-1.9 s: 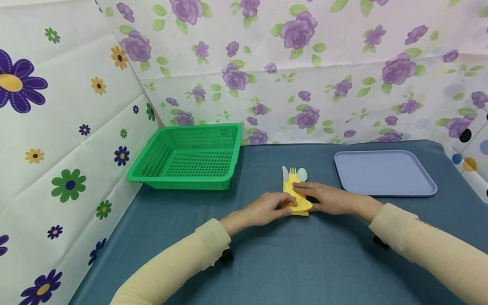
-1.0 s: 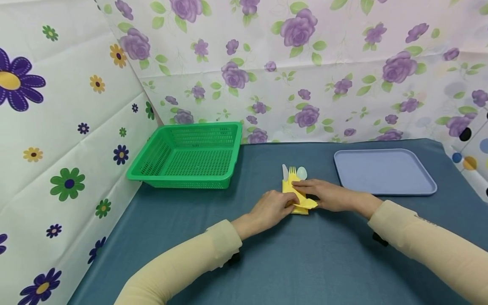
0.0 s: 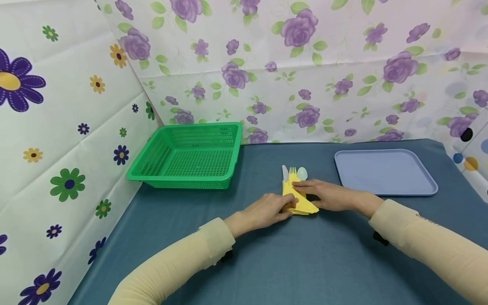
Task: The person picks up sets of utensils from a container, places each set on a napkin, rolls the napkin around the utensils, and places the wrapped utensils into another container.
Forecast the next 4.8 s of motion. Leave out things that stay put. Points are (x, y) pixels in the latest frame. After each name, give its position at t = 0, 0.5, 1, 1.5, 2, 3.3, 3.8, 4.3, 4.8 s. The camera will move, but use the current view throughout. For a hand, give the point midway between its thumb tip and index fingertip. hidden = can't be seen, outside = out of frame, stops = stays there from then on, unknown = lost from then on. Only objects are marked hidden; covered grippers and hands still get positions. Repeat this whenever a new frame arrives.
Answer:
right hand: (297, 195) (296, 195) (293, 192) (298, 196) (301, 205) (303, 205) (302, 207) (302, 210) (299, 212)

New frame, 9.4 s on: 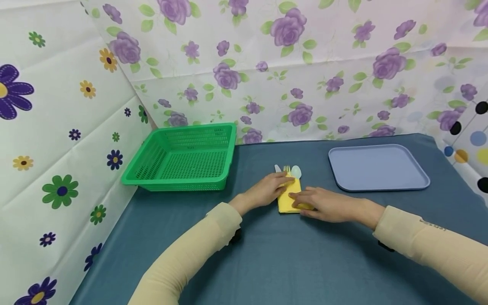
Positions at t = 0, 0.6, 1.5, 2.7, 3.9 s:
left hand: (286, 183) (276, 186) (275, 187) (283, 192) (283, 190)

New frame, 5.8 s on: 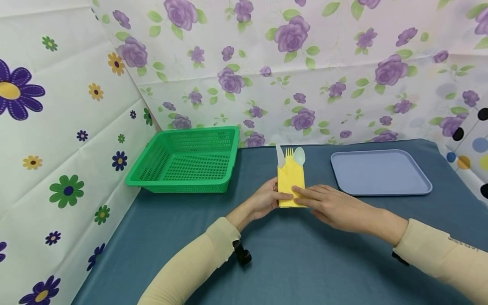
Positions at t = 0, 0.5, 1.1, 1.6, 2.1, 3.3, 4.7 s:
yellow napkin wrapped around plastic cutlery: (291, 179) (289, 177) (288, 173) (289, 170) (289, 169) (290, 166) (291, 165)
left hand: (291, 186) (288, 183) (287, 181) (288, 178) (288, 177) (290, 175) (291, 172)
right hand: (299, 207) (304, 200) (302, 195) (302, 192) (300, 190) (301, 179) (301, 186)

